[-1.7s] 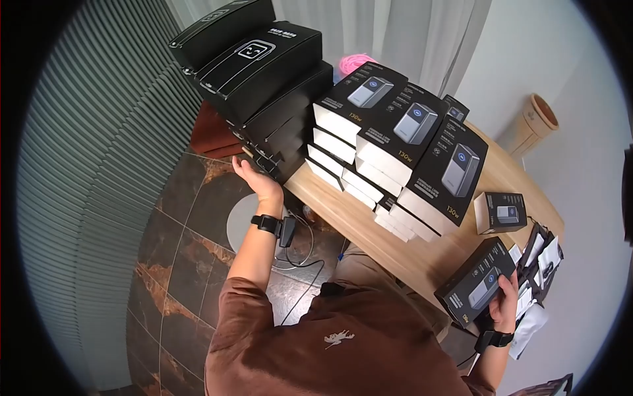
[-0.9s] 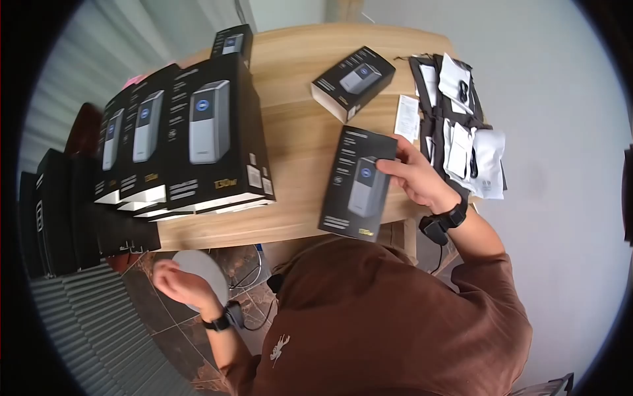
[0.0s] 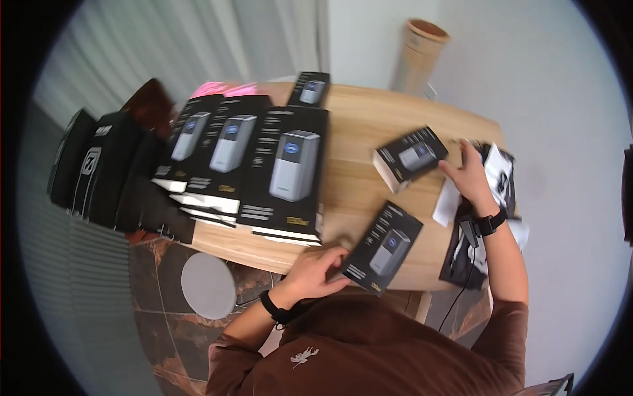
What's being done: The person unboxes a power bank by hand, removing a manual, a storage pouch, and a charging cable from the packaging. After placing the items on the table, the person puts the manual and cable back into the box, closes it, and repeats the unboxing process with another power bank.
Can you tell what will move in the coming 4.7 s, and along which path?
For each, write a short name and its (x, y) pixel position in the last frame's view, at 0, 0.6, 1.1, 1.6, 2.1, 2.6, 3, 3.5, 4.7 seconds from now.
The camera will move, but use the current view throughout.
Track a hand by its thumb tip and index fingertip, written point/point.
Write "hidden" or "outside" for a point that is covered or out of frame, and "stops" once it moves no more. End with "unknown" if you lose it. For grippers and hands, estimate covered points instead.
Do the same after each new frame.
black 130W power bank box sleeve: (410, 158) (418, 55) (192, 119) (179, 126) stops
black 130W power bank box sleeve: (382, 247) (388, 250) (390, 251) (390, 251) (383, 248) (379, 244) (380, 245) (376, 249) (429, 191)
black inner box with smiling robot drawing: hidden hidden hidden hidden hidden hidden hidden (340, 274) (360, 247)
left hand: (348, 281)/(346, 253) (338, 273)/(339, 259) (328, 270)/(333, 260) (328, 278)/(331, 267) (354, 301)/(349, 250) (359, 292)/(335, 237) (358, 293)/(338, 244) (348, 289)/(334, 235) (342, 289)/(315, 242)
right hand: (445, 163)/(459, 142) (463, 56)/(464, 63) (203, 61)/(204, 69) (285, 23)/(282, 29) (418, 222)/(419, 214) (419, 226)/(418, 222) (416, 228)/(417, 225) (419, 239)/(415, 232) (462, 166)/(459, 168)

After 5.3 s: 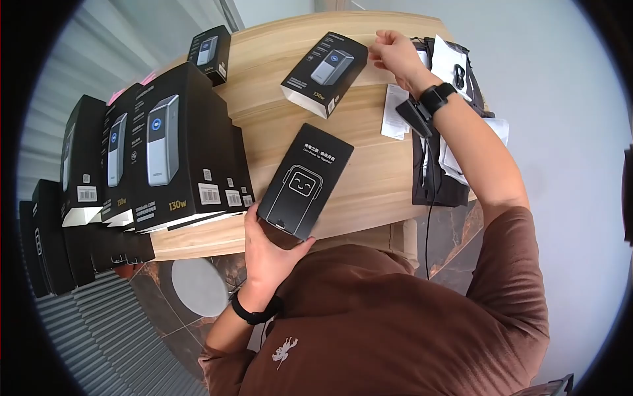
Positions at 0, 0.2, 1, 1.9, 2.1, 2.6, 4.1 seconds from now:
black inner box with smiling robot drawing: (306, 184) (317, 185) (340, 164) (334, 169) (335, 173) (339, 173) (340, 149)
dark gray drawstring pouch: hidden hidden hidden hidden (336, 172) (336, 172) (331, 155)
left hand: (308, 240)/(257, 200) (317, 240)/(283, 192) (331, 219)/(312, 170) (331, 178)/(303, 131) (305, 180)/(285, 138) (304, 187)/(317, 168) (336, 176)/(325, 132)
right hand: (370, 43)/(371, 38) (370, 124)/(360, 107) (365, 218)/(378, 169) (351, 106)/(352, 95) (354, 142)/(350, 124) (379, 196)/(377, 190) (347, 169)/(329, 108)

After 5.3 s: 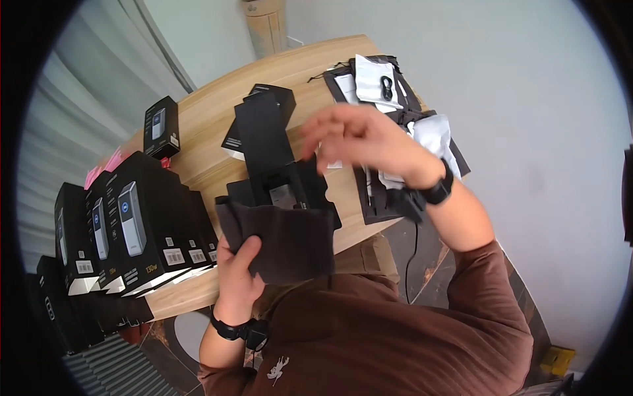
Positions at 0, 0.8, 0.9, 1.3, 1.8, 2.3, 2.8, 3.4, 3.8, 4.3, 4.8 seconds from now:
dark gray drawstring pouch: (280, 241) (280, 240) (281, 240) (280, 238) (250, 225) (266, 254) (275, 238) (268, 206) (196, 174) (264, 219) (302, 182)
coiled black charging cable: hidden hidden hidden hidden hidden hidden hidden hidden (349, 197) (322, 212) (346, 204)
white printed paper leaflet: (331, 160) (312, 129) (314, 125) (324, 114) (322, 124) stops
left hand: (256, 239)/(254, 213) (257, 236)/(258, 214) (255, 237)/(257, 215) (258, 235)/(258, 213) (229, 262)/(232, 211) (221, 300)/(234, 240) (210, 233)/(235, 210) (211, 159)/(163, 203) (57, 179)/(97, 139) (231, 225)/(254, 191) (268, 286)/(268, 273)
right hand: (320, 153)/(301, 133) (329, 142)/(329, 123) (326, 145)/(326, 127) (334, 135)/(335, 122) (311, 211)/(299, 192) (309, 223)/(296, 199) (373, 262)/(317, 229) (347, 230)/(281, 202) (353, 189)/(337, 166) (326, 218)/(317, 212) (339, 210)/(322, 201)

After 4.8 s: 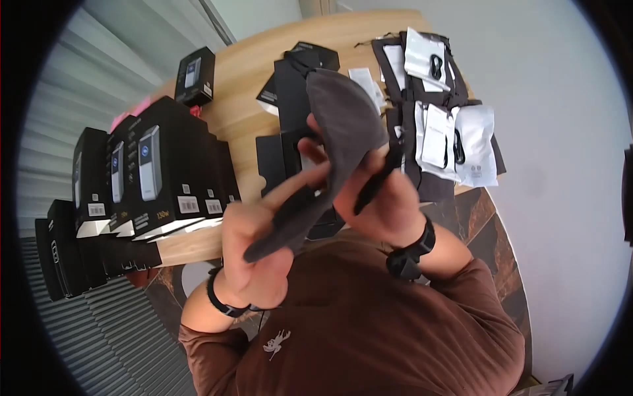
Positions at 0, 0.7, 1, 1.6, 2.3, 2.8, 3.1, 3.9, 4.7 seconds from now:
black inner box with smiling robot drawing: (287, 160) (287, 160) (287, 160) (287, 160) (288, 176) (293, 176) (292, 177) (296, 179) (299, 176)
dark gray drawstring pouch: (336, 144) (338, 179) (437, 121) (433, 139) (423, 123) stops
coiled black charging cable: (380, 176) (360, 183) (448, 116) (438, 136) stops
white folded manual: (313, 157) (313, 157) (313, 157) (313, 157) (308, 185) (308, 181) (309, 191) (310, 194) (310, 207)
left hand: (280, 250)/(283, 236) (309, 179)/(296, 138) (298, 189)/(300, 165) (290, 222)/(293, 216) (309, 234)/(298, 227) (310, 233)/(298, 224) (302, 227)/(290, 223) (283, 208)/(283, 205) (283, 209)/(283, 204)
right hand: (371, 180)/(354, 168) (360, 198)/(350, 161) (448, 111)/(445, 93) (440, 129)/(446, 113) (325, 199)/(316, 168) (329, 207)/(324, 204) (321, 197)/(316, 196) (316, 186)/(305, 164) (316, 182)/(312, 183)

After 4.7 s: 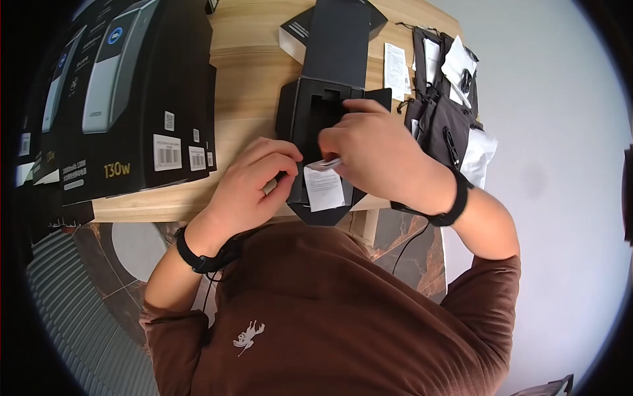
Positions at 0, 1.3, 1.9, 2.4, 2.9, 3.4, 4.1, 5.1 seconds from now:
black inner box with smiling robot drawing: (321, 142) (349, 128) (349, 128) (349, 128) (340, 141) (352, 134) (338, 133) (346, 147)
coiled black charging cable: (450, 146) (458, 146) (465, 144) (460, 150) stops
white folded manual: (323, 184) (456, 151) (455, 146) stops
left hand: (285, 177)/(291, 172) (466, 156)/(465, 143) (457, 149)/(442, 134) (288, 223)/(278, 197) (300, 215)/(268, 130) (306, 190)/(313, 133) (307, 192)/(334, 177) (298, 208)/(314, 174)
right hand: (340, 156)/(335, 156) (463, 157)/(470, 146) (464, 153)/(471, 150) (424, 203)/(430, 188) (382, 181)/(392, 160) (367, 187)/(384, 155) (374, 75)/(405, 54) (353, 212)/(357, 189)

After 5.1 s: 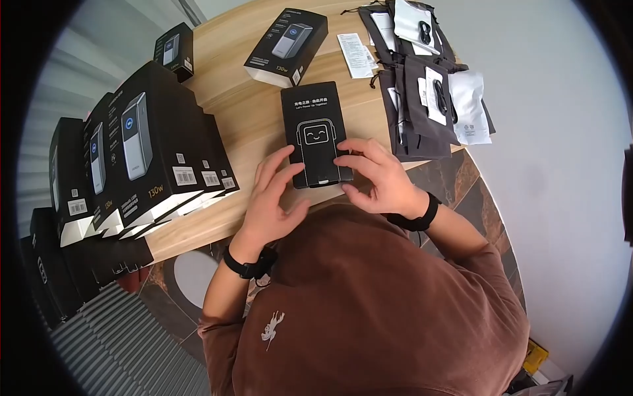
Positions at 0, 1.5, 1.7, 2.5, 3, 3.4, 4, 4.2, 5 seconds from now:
black inner box with smiling robot drawing: (315, 135) (316, 132) (316, 132) (305, 142) (180, 366) hidden hidden hidden hidden
left hand: (303, 196)/(301, 164) (299, 186)/(289, 149) (303, 182)/(297, 152) (327, 196)/(282, 161) (233, 379)/(161, 369) unknown
right hand: (348, 185)/(340, 164) (335, 184)/(335, 146) (336, 186)/(335, 151) (345, 206)/(332, 193) (425, 175)/(428, 147) (324, 211)/(311, 209) (295, 196)/(290, 198) (293, 194)/(286, 196) (277, 161)/(271, 166)

